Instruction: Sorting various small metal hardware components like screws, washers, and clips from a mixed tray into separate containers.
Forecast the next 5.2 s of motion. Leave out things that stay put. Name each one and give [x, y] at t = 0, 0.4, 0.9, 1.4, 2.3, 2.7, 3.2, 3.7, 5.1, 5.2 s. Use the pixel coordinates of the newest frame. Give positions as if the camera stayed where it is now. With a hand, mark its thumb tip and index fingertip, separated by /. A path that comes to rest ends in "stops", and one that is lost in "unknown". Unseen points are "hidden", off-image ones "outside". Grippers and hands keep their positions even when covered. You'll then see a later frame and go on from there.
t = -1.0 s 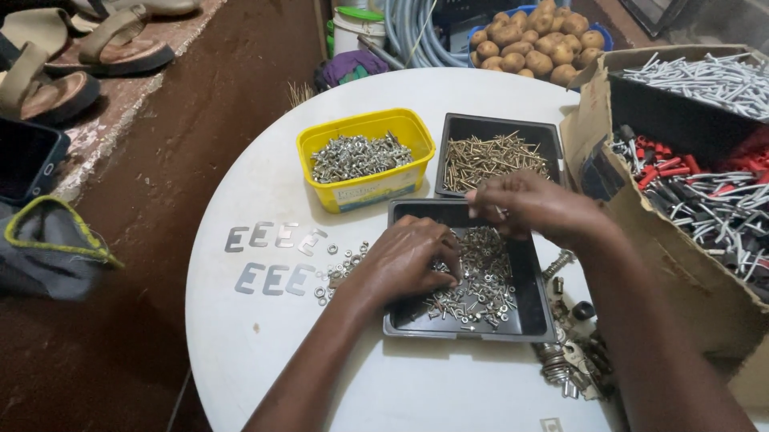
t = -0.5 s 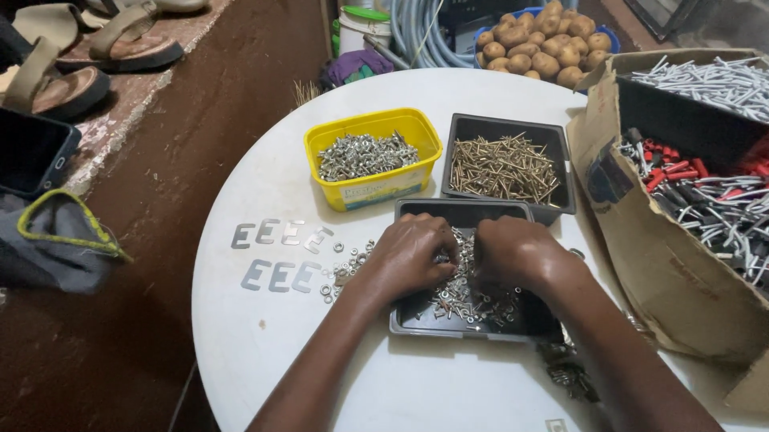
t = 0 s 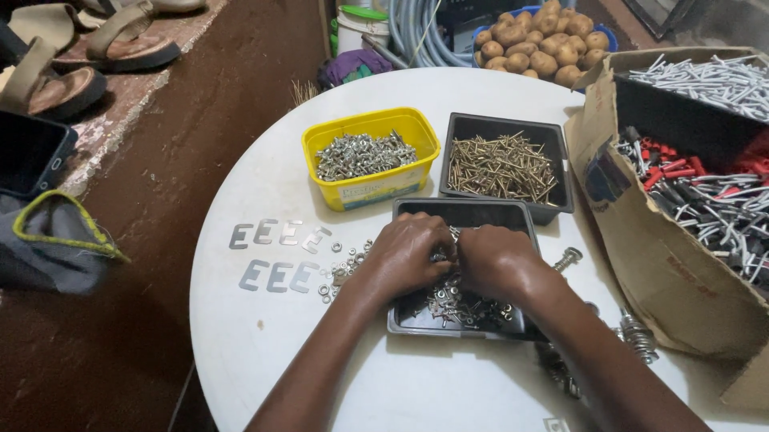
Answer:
handful of small metal nuts and washers: hidden hidden hidden hidden [420, 213] [424, 220] [420, 216] [421, 217] [432, 223] [430, 222]
left hand: [450, 265]/[447, 259] [459, 283]/[462, 273] [446, 272]/[441, 269] [442, 243]/[455, 226] [419, 190]/[438, 187] [420, 184]/[435, 194] [421, 182]/[426, 202] [423, 181]/[428, 201] [435, 191]/[460, 195] [434, 192]/[457, 194]
right hand: [459, 273]/[469, 265] [492, 184]/[477, 208] [483, 220]/[492, 228] [480, 228]/[477, 230] [483, 287]/[484, 276] [465, 268]/[465, 257] [506, 258]/[504, 257] [500, 261]/[499, 250] [493, 226]/[484, 216] [500, 239]/[497, 230]

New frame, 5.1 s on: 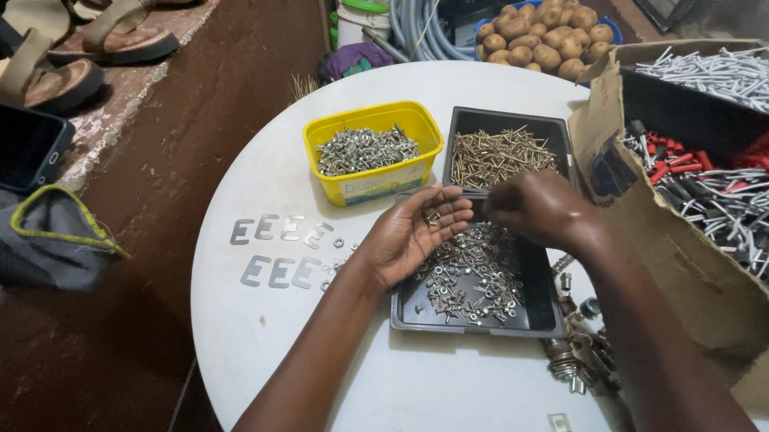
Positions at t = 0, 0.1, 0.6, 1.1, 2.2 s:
right hand: [494, 222]/[485, 211] [501, 235]/[498, 226] [500, 219]/[493, 208] [475, 209]/[481, 205] [490, 182]/[483, 193]

